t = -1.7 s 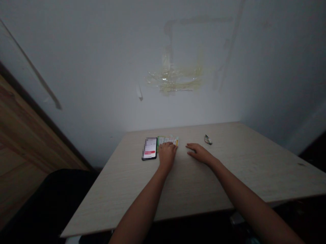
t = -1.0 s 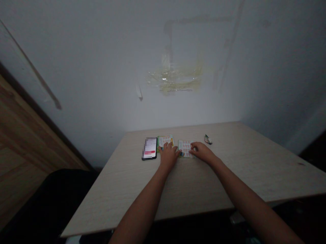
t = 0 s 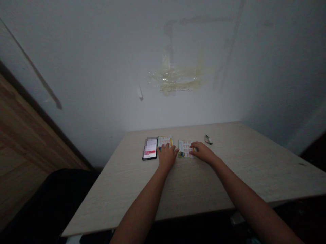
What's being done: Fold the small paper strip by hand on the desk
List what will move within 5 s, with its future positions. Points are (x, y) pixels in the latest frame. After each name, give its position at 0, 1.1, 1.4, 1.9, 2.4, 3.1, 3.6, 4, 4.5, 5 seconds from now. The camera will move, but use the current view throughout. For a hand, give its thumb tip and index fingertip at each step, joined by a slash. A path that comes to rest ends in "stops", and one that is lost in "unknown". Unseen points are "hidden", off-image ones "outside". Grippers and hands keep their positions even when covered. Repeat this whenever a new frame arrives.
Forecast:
left hand: (178, 150)/(175, 148) (186, 161)/(185, 153) (186, 160)/(185, 153) (185, 156)/(184, 151) (184, 155)/(184, 154) (183, 155)/(185, 154) (183, 153)/(184, 153) stops
right hand: (191, 152)/(189, 148) (191, 160)/(188, 151) (190, 159)/(188, 151) (190, 151)/(189, 151) (189, 149)/(189, 147) (189, 153)/(187, 152) (189, 152)/(186, 150) (189, 151)/(185, 149) (190, 149)/(186, 147) (189, 152)/(187, 151)

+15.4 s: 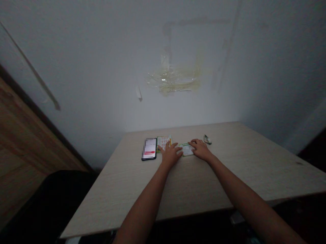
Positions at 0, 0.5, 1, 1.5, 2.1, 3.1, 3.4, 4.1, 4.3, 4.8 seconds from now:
right hand: (193, 150)/(189, 143) (191, 147)/(188, 146) (190, 146)/(188, 145) (191, 148)/(188, 146) (192, 152)/(187, 146) (193, 157)/(188, 147) (193, 157)/(188, 148) (192, 152)/(191, 152) (192, 150)/(191, 150) (190, 147)/(189, 147)

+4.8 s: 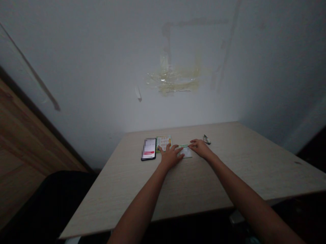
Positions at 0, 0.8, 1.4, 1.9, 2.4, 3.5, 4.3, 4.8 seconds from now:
right hand: (190, 147)/(188, 147) (190, 146)/(187, 144) (189, 148)/(188, 146) (190, 151)/(188, 147) (191, 156)/(189, 148) (192, 152)/(191, 152) (189, 146)/(188, 146) (190, 146)/(187, 145)

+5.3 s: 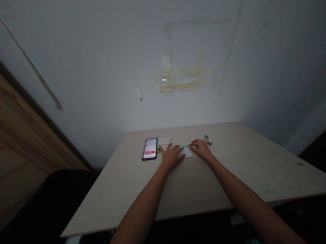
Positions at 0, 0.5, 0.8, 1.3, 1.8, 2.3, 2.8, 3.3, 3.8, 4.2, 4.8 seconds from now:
right hand: (190, 147)/(189, 146) (190, 150)/(189, 146) (191, 153)/(190, 147) (193, 157)/(190, 147) (193, 154)/(190, 150) (193, 152)/(192, 151) (192, 149)/(190, 148) (191, 148)/(189, 145) (191, 148)/(188, 145) (190, 148)/(189, 146) (192, 153)/(189, 147)

